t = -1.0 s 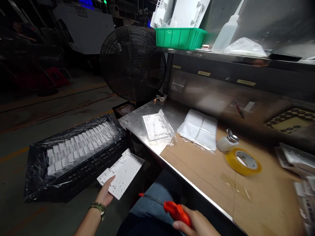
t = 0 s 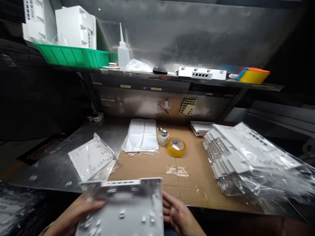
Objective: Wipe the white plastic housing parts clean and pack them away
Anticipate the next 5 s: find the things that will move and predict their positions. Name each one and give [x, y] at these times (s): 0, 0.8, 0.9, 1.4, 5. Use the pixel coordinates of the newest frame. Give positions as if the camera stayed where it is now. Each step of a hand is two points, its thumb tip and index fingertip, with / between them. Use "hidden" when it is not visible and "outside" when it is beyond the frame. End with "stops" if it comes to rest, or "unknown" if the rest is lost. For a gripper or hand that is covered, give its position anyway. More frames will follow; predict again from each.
white plastic housing: [123, 210] [198, 174] [199, 175] [167, 181] [212, 168]
red air blow gun: [150, 222] [157, 212] stops
clear plastic bag: [142, 136] [144, 134] [144, 134] [144, 133] [216, 162]
right hand: [170, 212]/[153, 193] [229, 183]/[220, 178] [227, 183]/[219, 178] [194, 173]/[187, 171] unknown

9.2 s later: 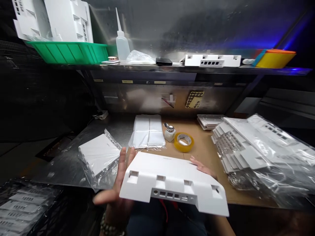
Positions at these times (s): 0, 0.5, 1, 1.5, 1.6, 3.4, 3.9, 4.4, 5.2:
white plastic housing: [173, 182] [154, 173] [156, 173] [156, 175] [158, 176] hidden [138, 160] [135, 160] [139, 155]
small white wiping cloth: [183, 142] hidden hidden hidden hidden [183, 139] [175, 128] [177, 124] [135, 176]
left hand: [107, 177]/[130, 151] [111, 165]/[133, 148] [110, 159]/[134, 145] [111, 164]/[134, 147] [125, 162]/[135, 151] unknown
right hand: [199, 180]/[198, 170] [204, 172]/[197, 160] [207, 186]/[198, 169] [205, 187]/[198, 172] [203, 185]/[197, 171] [180, 140]/[183, 141] [169, 131]/[172, 126] [173, 125]/[176, 123] [141, 176]/[138, 171]

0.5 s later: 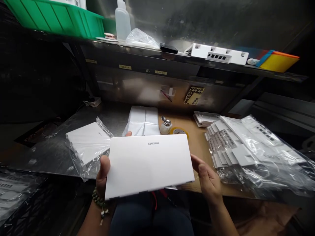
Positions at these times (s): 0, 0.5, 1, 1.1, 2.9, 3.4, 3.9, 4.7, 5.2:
white plastic housing: [149, 165] [151, 165] [151, 167] [153, 168] hidden [132, 151] [129, 151] [135, 146] [139, 146]
small white wiping cloth: hidden hidden hidden hidden [179, 134] [172, 122] [175, 118] [131, 167] [132, 174]
left hand: [104, 154]/[128, 138] [103, 148]/[130, 135] [104, 153]/[129, 137] [120, 153]/[130, 142] unknown
right hand: [198, 166]/[192, 154] [200, 180]/[192, 163] [198, 180]/[192, 166] [197, 178]/[191, 165] [175, 135]/[178, 135] [166, 124]/[169, 120] [170, 119]/[174, 117] [137, 167]/[133, 162] [139, 176]/[134, 173]

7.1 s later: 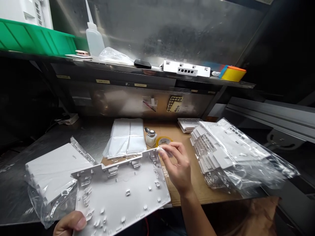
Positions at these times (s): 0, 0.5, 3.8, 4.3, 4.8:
white plastic housing: [123, 192] [131, 190] hidden hidden [134, 211]
red air blow gun: [147, 224] [147, 224] outside hidden hidden
small white wiping cloth: [160, 150] [169, 149] [164, 146] stops
left hand: [85, 222]/[96, 180] [102, 218]/[107, 174] unknown
right hand: [162, 150]/[159, 147] [166, 152]/[165, 148] outside unknown

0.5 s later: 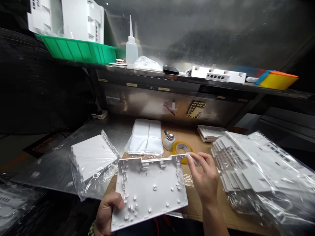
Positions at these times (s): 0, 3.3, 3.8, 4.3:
white plastic housing: [150, 189] hidden hidden [152, 209]
red air blow gun: [160, 222] outside hidden hidden
small white wiping cloth: [189, 156] [182, 152] stops
right hand: [188, 159]/[188, 155] outside unknown

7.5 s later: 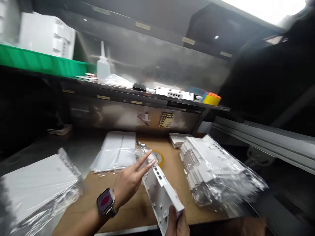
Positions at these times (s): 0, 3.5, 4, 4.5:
white plastic housing: [161, 195] hidden hidden [49, 183]
white plastic housing: hidden outside [157, 178] [117, 203]
clear plastic bag: [147, 161] hidden hidden [46, 195]
right hand: [176, 204]/[178, 196] outside [198, 202]/[201, 183] [157, 203]/[161, 189]

